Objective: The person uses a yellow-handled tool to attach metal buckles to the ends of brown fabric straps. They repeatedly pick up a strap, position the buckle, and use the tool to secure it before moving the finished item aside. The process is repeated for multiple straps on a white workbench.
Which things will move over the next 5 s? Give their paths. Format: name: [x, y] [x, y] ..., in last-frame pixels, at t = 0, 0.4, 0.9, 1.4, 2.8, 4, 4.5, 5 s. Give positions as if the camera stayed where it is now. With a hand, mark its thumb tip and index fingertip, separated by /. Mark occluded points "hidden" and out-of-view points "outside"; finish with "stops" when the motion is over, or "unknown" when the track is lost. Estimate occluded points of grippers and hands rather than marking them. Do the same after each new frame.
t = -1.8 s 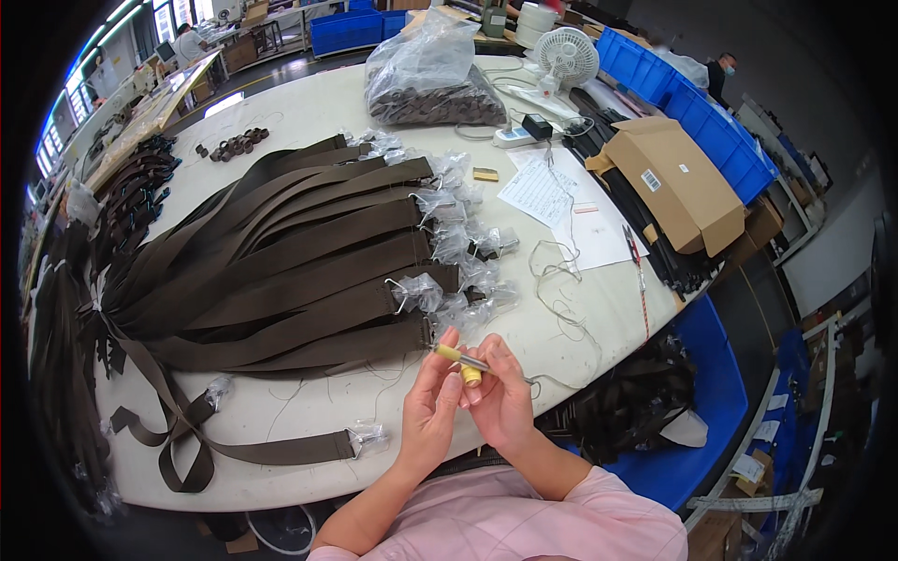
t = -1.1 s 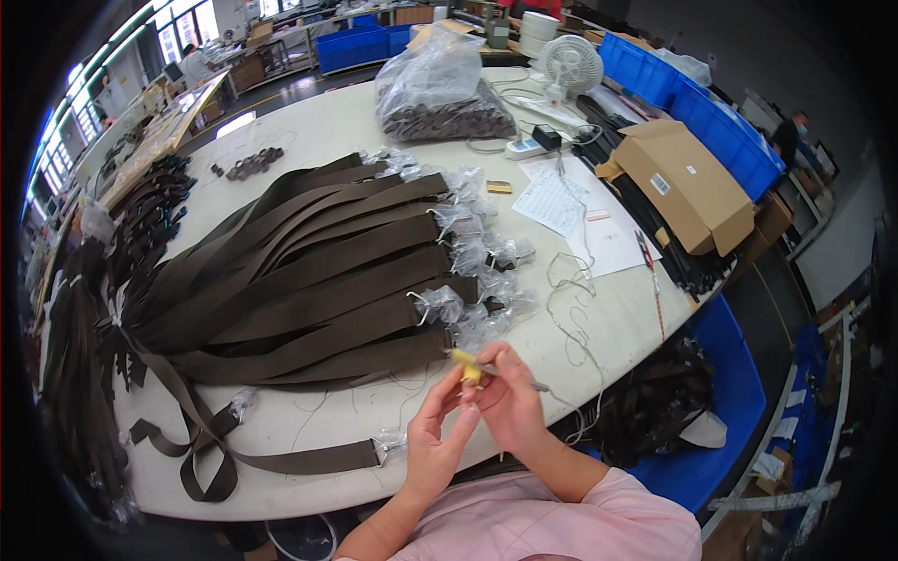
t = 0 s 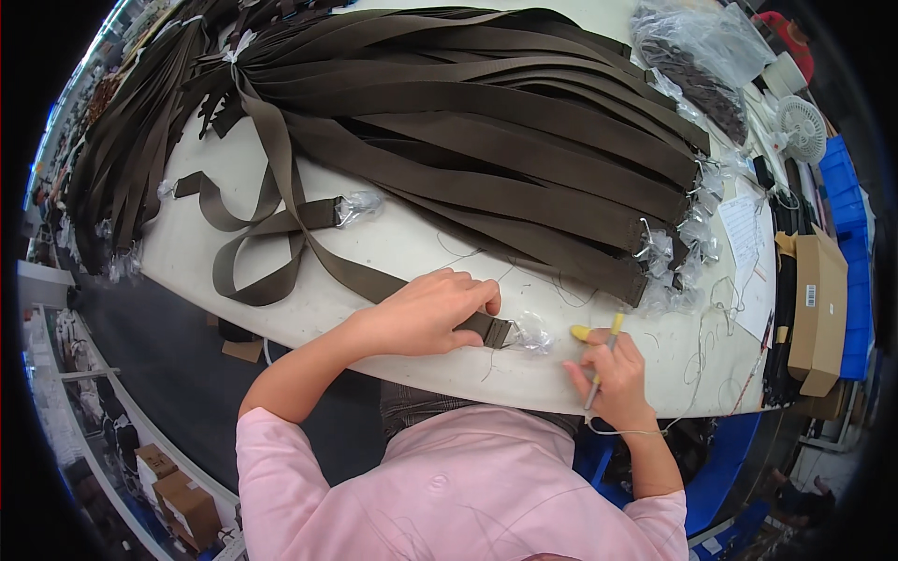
yellow-handled corded tool: [603, 362] [593, 365] [580, 310] [576, 311] [597, 309] [580, 302] [580, 302] [603, 317]
brown strap with metal buckle: [351, 276] [370, 270] stops
left hand: [477, 337]/[487, 311] [487, 316]/[507, 290] [492, 320]/[521, 303] [490, 320]/[524, 301] [494, 295]/[499, 283] [513, 286]/[510, 288] [513, 287]/[508, 287] [447, 320]/[478, 287]
right hand: [570, 367]/[587, 360] [588, 388]/[565, 342] [584, 271]/[562, 316] [580, 270]/[560, 316] [614, 272]/[576, 309] [576, 269]/[554, 298] [576, 269]/[552, 297] [607, 288]/[579, 310]

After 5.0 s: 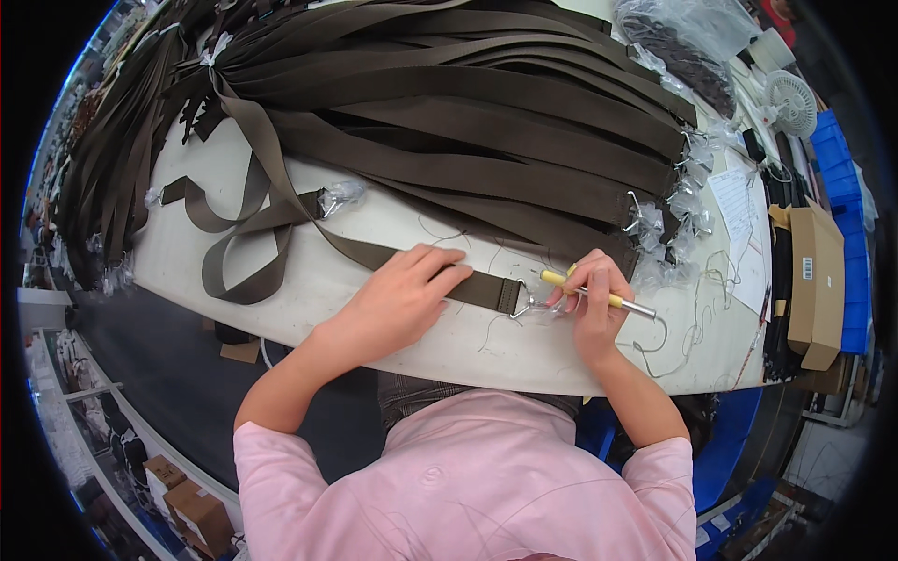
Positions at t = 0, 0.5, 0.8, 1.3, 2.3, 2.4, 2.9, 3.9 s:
yellow-handled corded tool: [596, 293] [676, 338] [674, 344] [679, 348] [692, 338] [693, 341] [701, 342] [670, 343]
brown strap with metal buckle: [362, 254] [388, 202] [465, 176] [465, 176] [465, 176] [465, 176] [465, 176] [463, 203]
left hand: [438, 305]/[467, 269] [400, 206]/[408, 197] [264, 241]/[212, 204] [559, 350]/[562, 277] [548, 350]/[551, 278] [592, 353]/[601, 283] [646, 357]/[665, 335] [513, 289]/[524, 276]
right hand: [599, 264]/[571, 287] [670, 323]/[665, 295] [665, 324]/[655, 312] [659, 326]/[662, 317] [672, 316]/[675, 305] [678, 320]/[681, 310] [690, 319]/[692, 308] [630, 327]/[657, 327]

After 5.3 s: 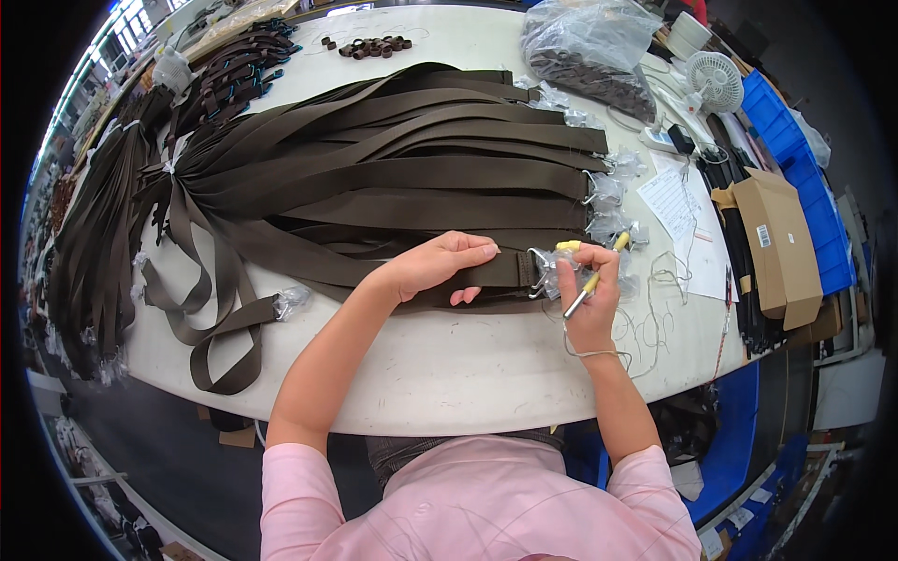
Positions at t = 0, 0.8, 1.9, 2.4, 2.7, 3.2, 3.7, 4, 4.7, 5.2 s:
yellow-handled corded tool: [595, 278] [620, 273] [615, 285] [613, 284] [613, 284] [619, 281] [621, 283] [615, 284] [616, 289] [620, 294]
brown strap with metal buckle: [372, 273] [397, 283] stops
brown strap with metal buckle: [226, 384] [226, 384] [264, 384] [297, 413] [296, 413] [280, 361] [271, 337] [257, 348] [234, 383] [229, 367]
brown strap with metal buckle: [180, 313] [180, 313] [180, 313] [180, 313] [180, 313] [180, 313] [229, 312] [212, 323] [198, 353] [213, 349]
left hand: [499, 248]/[501, 276] [324, 335]/[310, 316] [310, 319]/[295, 295] [348, 290]/[373, 288] [334, 296]/[359, 279] [145, 278]/[145, 272] [175, 282]/[165, 293] [152, 290]/[153, 280] [290, 256]/[323, 247] [344, 310]/[365, 325]
right hand: [558, 263]/[579, 257] [597, 258]/[605, 258] [587, 268]/[596, 270] [583, 270]/[593, 271] [585, 268]/[594, 269] [596, 265]/[601, 266] [595, 267]/[601, 268] [587, 268]/[595, 269] stops

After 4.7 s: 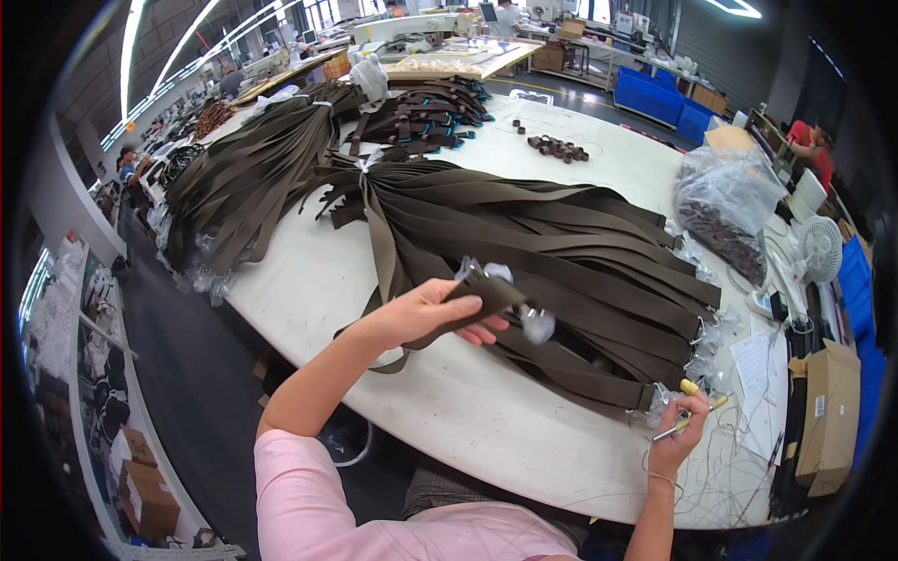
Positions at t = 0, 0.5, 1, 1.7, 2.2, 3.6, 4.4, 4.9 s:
brown strap with metal buckle: [386, 365] [365, 351] [383, 352] [418, 384] [420, 355] [422, 356] [419, 359] [414, 362]
brown strap with metal buckle: [358, 325] [354, 330] [355, 336] [377, 351] [378, 335] [383, 333] [379, 334] [373, 337]
left hand: [479, 298]/[498, 304] [484, 358]/[489, 378] [472, 347]/[487, 356] [514, 443]/[509, 418] [503, 392]/[513, 385] [505, 400]/[517, 385] [501, 408]/[510, 392] [498, 415]/[503, 399]

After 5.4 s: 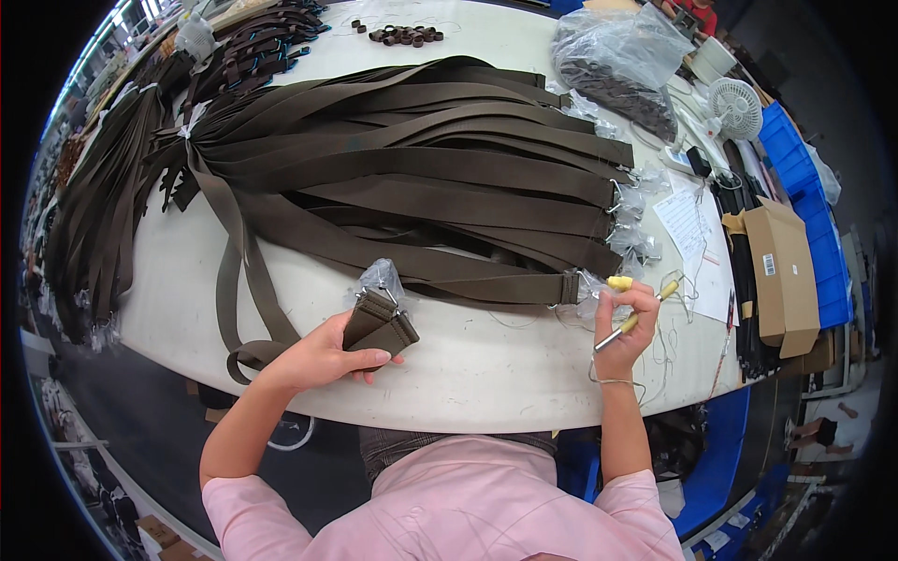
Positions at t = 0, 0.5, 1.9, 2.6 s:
yellow-handled corded tool: [634, 317] [632, 340] [629, 340] [588, 386]
brown strap with metal buckle: [281, 334] [323, 359] [218, 356] [220, 347]
brown strap with metal buckle: [229, 316] [342, 326] [196, 319] [201, 297]
left hand: [391, 357]/[396, 337] [416, 389]/[458, 373] [156, 258]/[158, 256] [515, 309]/[522, 293]
right hand: [600, 295]/[619, 300] [599, 316]/[616, 321] [594, 317]/[608, 321] [545, 373]/[565, 377]

